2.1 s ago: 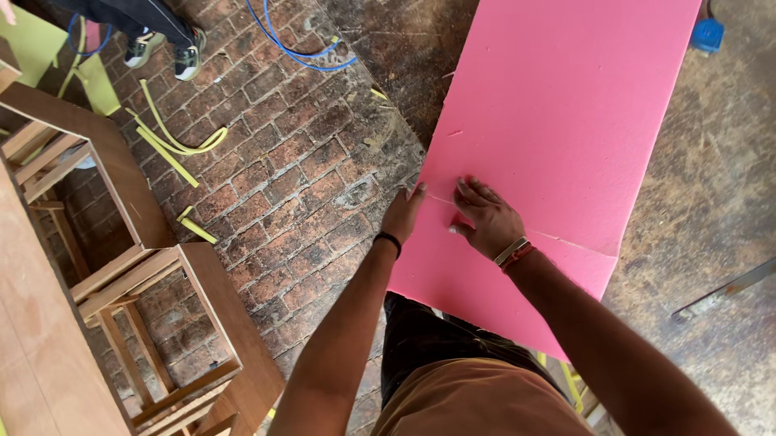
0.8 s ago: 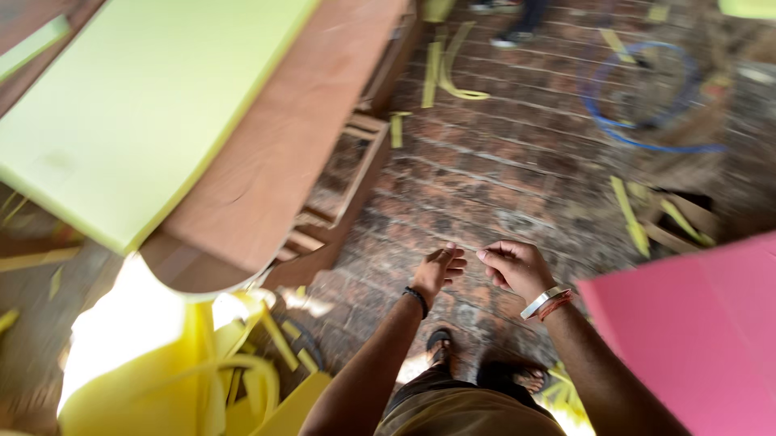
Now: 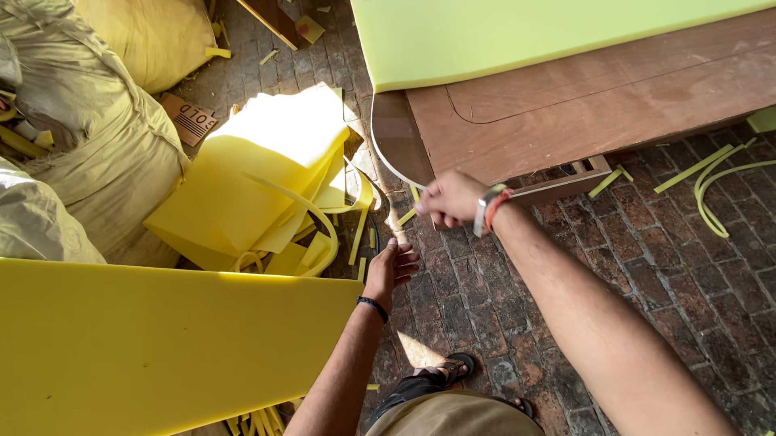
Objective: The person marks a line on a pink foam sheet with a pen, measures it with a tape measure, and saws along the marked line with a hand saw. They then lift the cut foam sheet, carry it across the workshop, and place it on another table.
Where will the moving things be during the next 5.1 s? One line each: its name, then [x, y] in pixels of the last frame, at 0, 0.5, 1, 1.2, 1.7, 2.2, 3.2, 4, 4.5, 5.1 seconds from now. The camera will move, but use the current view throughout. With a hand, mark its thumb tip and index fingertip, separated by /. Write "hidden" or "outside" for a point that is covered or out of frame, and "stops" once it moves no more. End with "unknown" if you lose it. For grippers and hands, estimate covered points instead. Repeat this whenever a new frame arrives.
left hand: [392, 240]/[412, 247] [459, 242]/[475, 254] [529, 255]/[543, 273] [538, 262]/[552, 281] [563, 287]/[575, 309] [548, 283]/[559, 305] [410, 176]/[424, 182] [469, 243]/[479, 247] [490, 249]/[499, 254] [486, 243]/[495, 248]
right hand: [421, 208]/[426, 215] [579, 237]/[577, 243] [625, 311]/[617, 313] [623, 325]/[615, 331] [633, 373]/[624, 372] [612, 360]/[603, 361] [568, 318]/[562, 322] [557, 317]/[551, 317] [568, 323]/[561, 327] [559, 310]/[551, 312]

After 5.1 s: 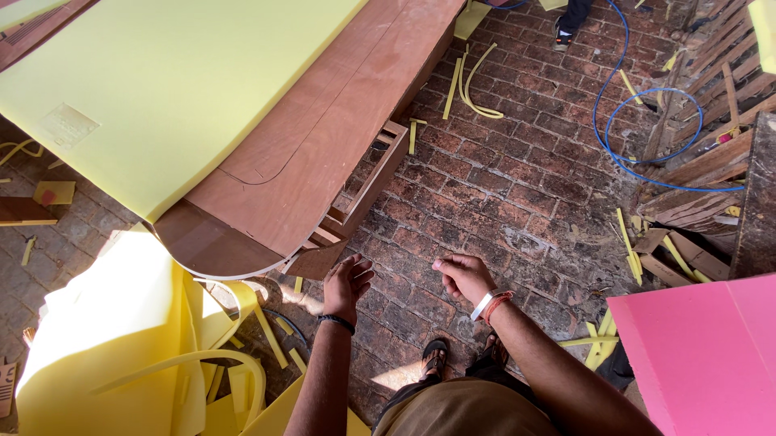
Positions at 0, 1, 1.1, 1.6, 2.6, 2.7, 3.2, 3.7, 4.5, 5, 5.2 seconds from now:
long pink foam sheet with a seam: [709, 357] [709, 357] outside outside outside outside outside outside outside outside outside
left hand: [348, 258]/[359, 254] [641, 317]/[632, 311] [678, 333]/[666, 316] [700, 343]/[688, 310] outside outside outside/[749, 373] outside outside outside [773, 403]/outside
right hand: [436, 263]/[434, 268] [766, 434]/[758, 425] outside outside outside outside outside outside outside outside outside

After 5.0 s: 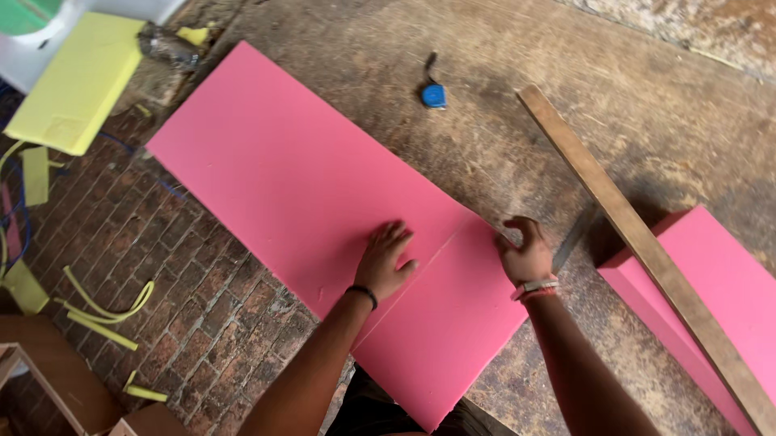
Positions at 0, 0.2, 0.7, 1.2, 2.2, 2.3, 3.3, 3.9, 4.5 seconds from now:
long pink foam sheet with a seam: [339, 224] [333, 221] [354, 208] [479, 238] [318, 286] [326, 292] [319, 258] stops
blue tape measure: [433, 96] [433, 96] [433, 96] [433, 96] [433, 96] [433, 96] [433, 96] [433, 96] [435, 134]
metal saw blade: [572, 239] [572, 239] [572, 239] [572, 239] [572, 239] [572, 239] [531, 292] [459, 251] [440, 255]
left hand: [414, 262]/[410, 231] [331, 280]/[292, 265] [318, 267]/[281, 251] [282, 116]/[308, 65] outside/[384, 414] outside/[395, 424] [408, 416]/[449, 370] [389, 276]/[398, 256] [417, 144]/[448, 136]
right hand: [497, 236]/[508, 224] [422, 207]/[432, 177] [401, 182]/[419, 166] [339, 338]/[356, 307] outside outside [533, 349]/[554, 334] [435, 289]/[438, 283] [410, 263]/[410, 273]

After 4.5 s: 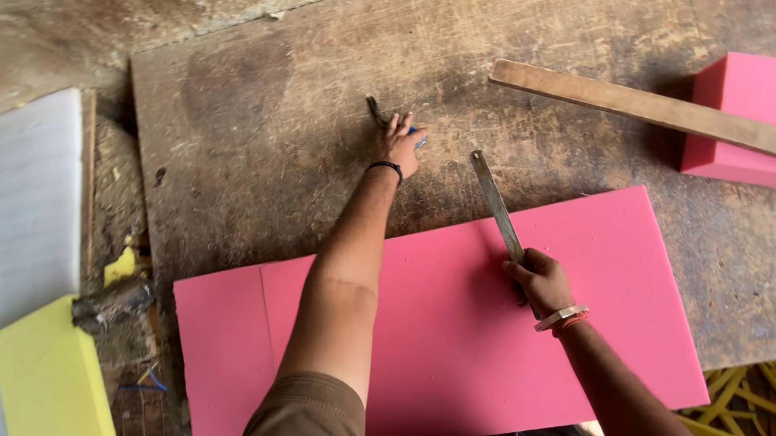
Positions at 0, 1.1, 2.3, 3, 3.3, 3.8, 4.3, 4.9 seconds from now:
blue tape measure: [412, 134] [274, 370] [274, 377] [256, 364] [258, 360] [257, 359] [233, 363] [230, 364]
metal saw blade: [507, 230] [725, 295] outside outside outside [272, 395] [271, 425] outside
left hand: [409, 157]/[429, 127] [292, 385]/[289, 375] [262, 392]/[261, 388] [240, 383]/[239, 377] [243, 381]/[241, 375] [241, 381]/[235, 371] [219, 387]/[219, 384] [215, 391]/[216, 388]
right hand: [506, 262]/[512, 270] [677, 314]/[693, 322] outside outside outside [268, 399]/[273, 373] [263, 427]/[273, 397] outside/[287, 430]

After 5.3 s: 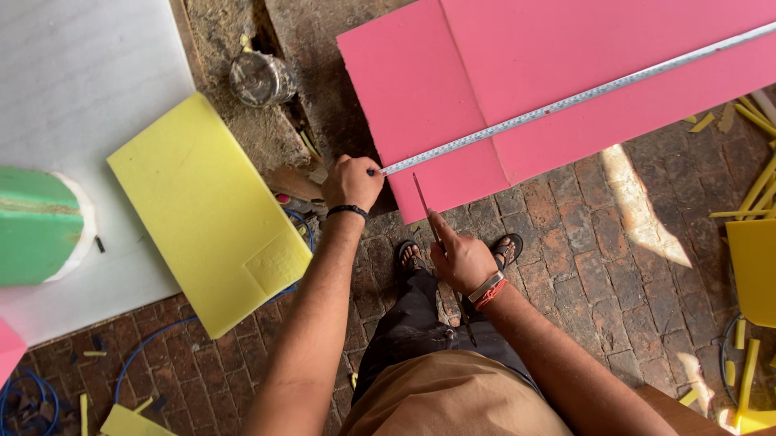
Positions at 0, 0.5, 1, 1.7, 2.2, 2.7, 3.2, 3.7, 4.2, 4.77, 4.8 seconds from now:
blue tape measure: [371, 172] [377, 172] [377, 172] [379, 172] [381, 175] [379, 137] [343, 65] [321, 62] [347, 77] stops
metal saw blade: [438, 236] [422, 233] [423, 237] [418, 235] [428, 253] [456, 201] [467, 131] [442, 134] [394, 144] stops
left hand: [376, 172]/[375, 174] [380, 173]/[378, 169] [381, 172]/[379, 169] [382, 173]/[379, 170] [383, 175]/[381, 172] [389, 137]/[388, 136] [355, 64]/[351, 64] [333, 57]/[332, 59] [350, 77]/[352, 80] stops
right hand: [433, 244]/[433, 205] [418, 239]/[415, 206] [418, 237]/[416, 208] [416, 239]/[413, 211] [420, 246]/[416, 215] [453, 206]/[457, 167] [458, 131]/[462, 89] [434, 134]/[441, 96] [388, 144]/[385, 109] stops

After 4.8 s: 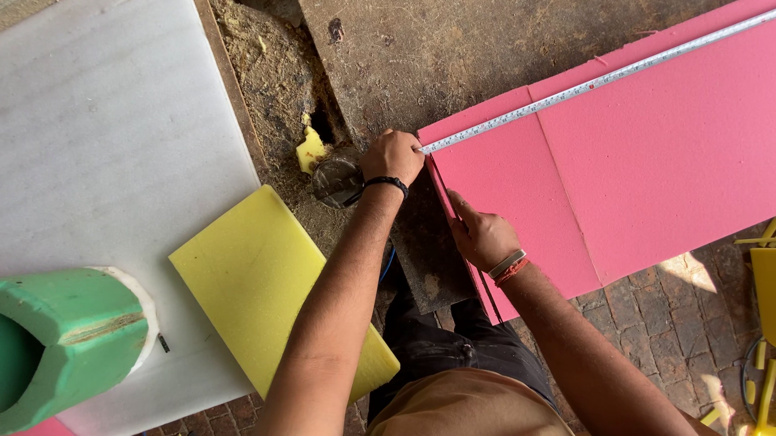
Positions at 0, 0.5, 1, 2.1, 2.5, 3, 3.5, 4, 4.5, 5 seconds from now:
long pink foam sheet with a seam: [637, 163] [637, 163] [637, 163] [637, 163] [637, 163] [637, 163] [675, 125] [654, 75] [684, 25] [684, 25]
blue tape measure: [413, 151] [415, 152] [414, 150] [419, 152] [441, 148] [474, 163] [528, 191] [565, 136] [722, 28] [728, 6]
metal saw blade: [464, 230] [463, 233] [460, 230] [467, 242] [525, 239] [628, 234] [720, 204] [745, 118] outside outside
left hand: [417, 152]/[417, 155] [419, 153]/[416, 155] [418, 153]/[417, 154] [425, 154]/[422, 156] [442, 151]/[442, 153] [489, 164]/[475, 159] [543, 200]/[530, 191] [585, 141]/[568, 139] [736, 30]/[743, 9] [736, 16]/outside
right hand: [453, 221]/[450, 190] [455, 220]/[450, 190] [458, 223]/[453, 194] [463, 237]/[461, 207] [516, 239]/[533, 204] [609, 229]/[616, 222] [704, 197]/[693, 217] [718, 125]/[738, 121] outside outside

